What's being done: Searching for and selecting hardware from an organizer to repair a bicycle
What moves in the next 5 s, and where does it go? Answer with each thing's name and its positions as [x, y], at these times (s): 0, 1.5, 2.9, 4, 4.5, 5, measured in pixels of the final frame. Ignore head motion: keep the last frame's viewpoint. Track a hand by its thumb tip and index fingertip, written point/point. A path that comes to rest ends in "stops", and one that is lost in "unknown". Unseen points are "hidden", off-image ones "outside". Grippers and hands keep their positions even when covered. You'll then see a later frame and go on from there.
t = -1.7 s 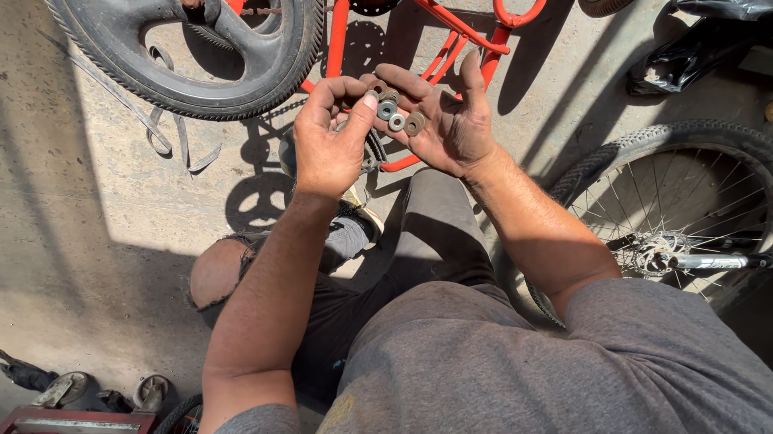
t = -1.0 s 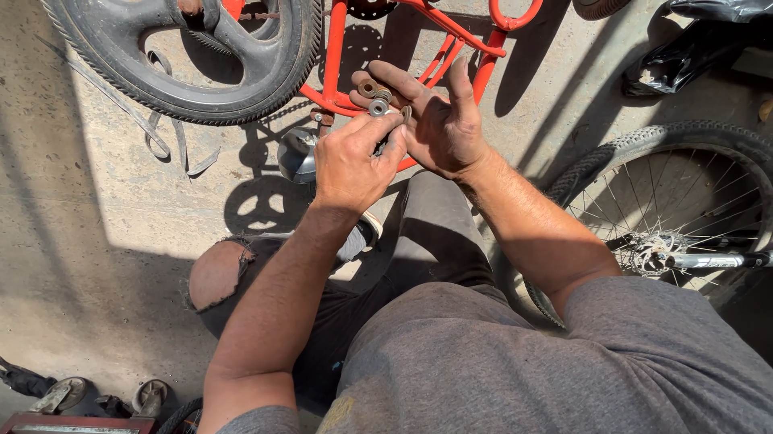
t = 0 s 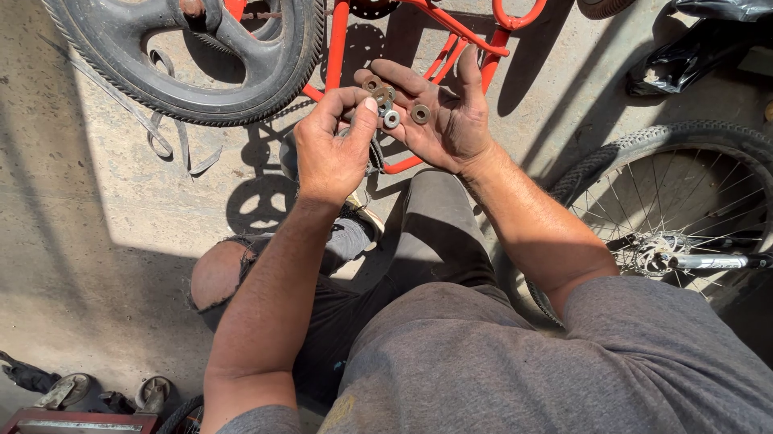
handful of metal washers and nuts: [390, 106] [405, 102] [416, 135] outside stops
black bicycle pedal: [373, 154] hidden [382, 162] [387, 165] [388, 168] [389, 171]
left hand: [369, 105]/[372, 105] [404, 140]/[412, 109] [386, 112]/[382, 110] [394, 120]/[398, 110] [397, 124]/[399, 112] [398, 125]/[401, 114]
right hand: [474, 53]/[373, 65] [490, 48]/[382, 51] [401, 107]/[377, 98] outside outside outside

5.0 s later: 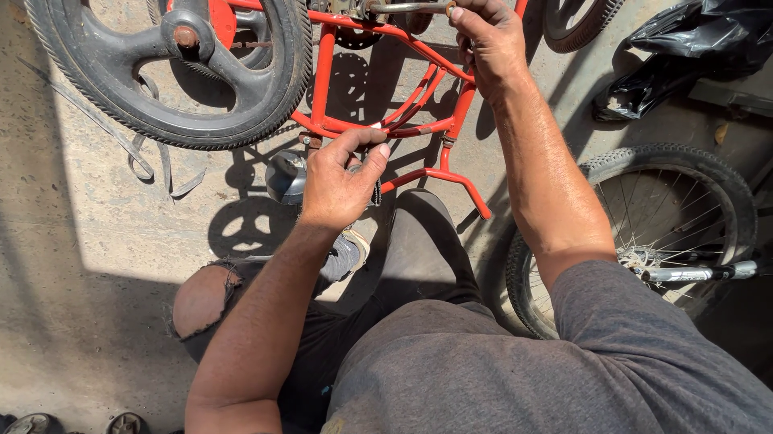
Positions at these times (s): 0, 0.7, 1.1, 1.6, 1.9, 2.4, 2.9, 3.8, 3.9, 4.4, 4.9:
handful of metal washers and nuts: [452, 11] [380, 144] [375, 151] [370, 149] [371, 150] [377, 160] [387, 158] hidden hidden hidden hidden
black bicycle pedal: [374, 193] [363, 152] [369, 157] [364, 159] [365, 161] [369, 167] [371, 169] [381, 181] [381, 189] [400, 252] [427, 414]
left hand: [383, 150]/[386, 139] [369, 156]/[369, 112] [370, 162]/[368, 106] [370, 163]/[362, 102] [373, 164]/[362, 102] [384, 176]/[366, 97] [386, 173]/[362, 91] [386, 191]/[386, 146] [387, 202]/[387, 156] [413, 249]/[416, 215] [440, 425]/[453, 389]
right hand: [452, 12]/[453, 7] [383, 145]/[381, 128] [376, 150]/[377, 142] [370, 147]/[380, 146] [375, 155]/[378, 146] [384, 168]/[382, 154] [392, 166]/[389, 157] [397, 183]/[397, 176] [398, 190]/[404, 188] [432, 208]/[440, 221] [486, 330]/[479, 301]

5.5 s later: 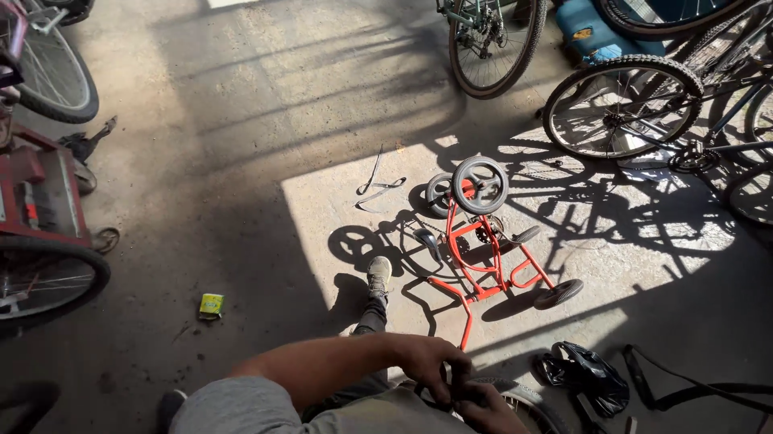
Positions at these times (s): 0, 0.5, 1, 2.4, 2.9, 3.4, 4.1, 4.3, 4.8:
black bicycle pedal: [444, 388] outside outside outside outside outside hidden hidden hidden
left hand: [443, 400]/[458, 385] outside outside outside outside outside unknown
right hand: [459, 404]/[466, 385] outside outside outside unknown

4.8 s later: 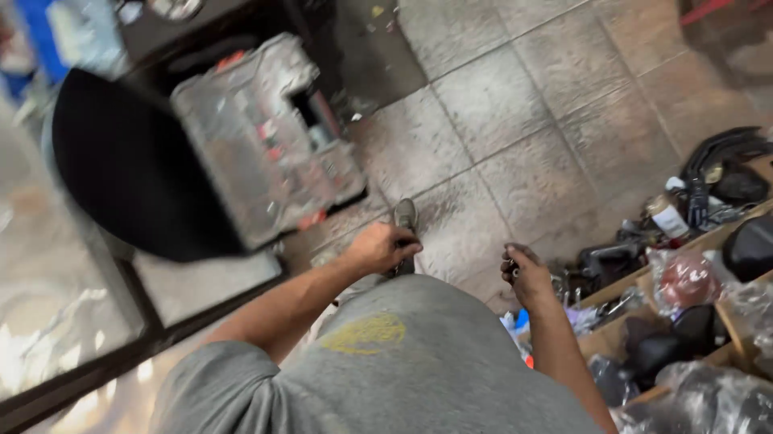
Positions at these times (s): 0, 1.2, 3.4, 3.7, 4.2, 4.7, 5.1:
black bicycle pedal: [402, 259] outside outside outside outside outside outside
left hand: [419, 247]/[413, 247] outside outside outside outside outside outside
right hand: [508, 247]/[507, 246] outside unknown

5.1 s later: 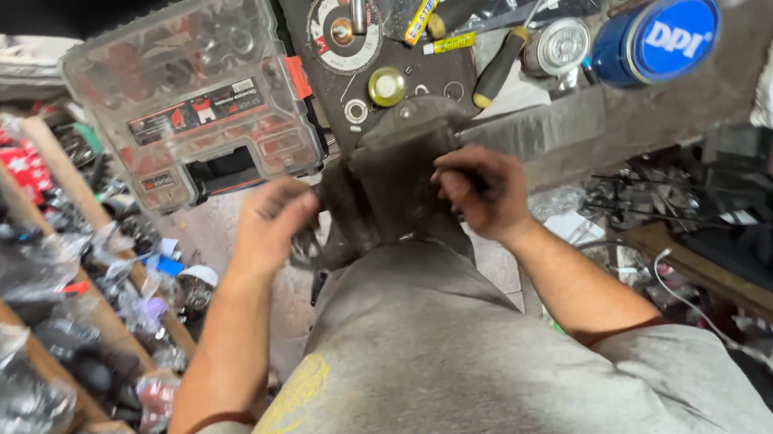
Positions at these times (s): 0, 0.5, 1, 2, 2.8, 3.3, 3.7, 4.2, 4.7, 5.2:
black bicycle pedal: [304, 245] [303, 198] [329, 235] [301, 243] [285, 261] [281, 182] [281, 162] hidden hidden hidden
steel bench vise handle: [316, 204] [322, 203] [359, 193] [335, 210] [331, 254] [306, 171] [316, 182] [311, 196] stops
left hand: [315, 199]/[316, 192] [310, 173]/[335, 157] [353, 219]/[355, 211] [326, 233]/[340, 217] [323, 243]/[323, 238] [327, 155]/[321, 139] [303, 124]/[303, 115] outside outside outside
right hand: [444, 173]/[435, 163] [348, 186]/[356, 171] [340, 167]/[354, 157] [345, 169]/[356, 155] [493, 228]/[496, 219] [460, 284]/[462, 279] [485, 294]/[487, 287] [460, 360]/[460, 354] [405, 397]/[408, 389] [381, 388]/[378, 381]

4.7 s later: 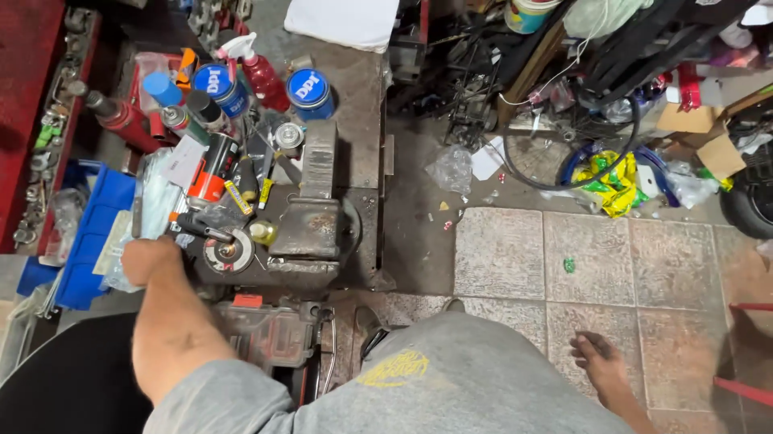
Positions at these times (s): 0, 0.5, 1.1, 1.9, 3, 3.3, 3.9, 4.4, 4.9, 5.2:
black bicycle pedal: hidden hidden hidden [692, 148] outside outside outside outside outside outside
left hand: [164, 236]/[142, 250] [161, 235]/[126, 251] unknown
right hand: [579, 337]/[576, 334] [572, 364]/[567, 367] [624, 327]/[616, 331] outside outside outside outside outside outside outside

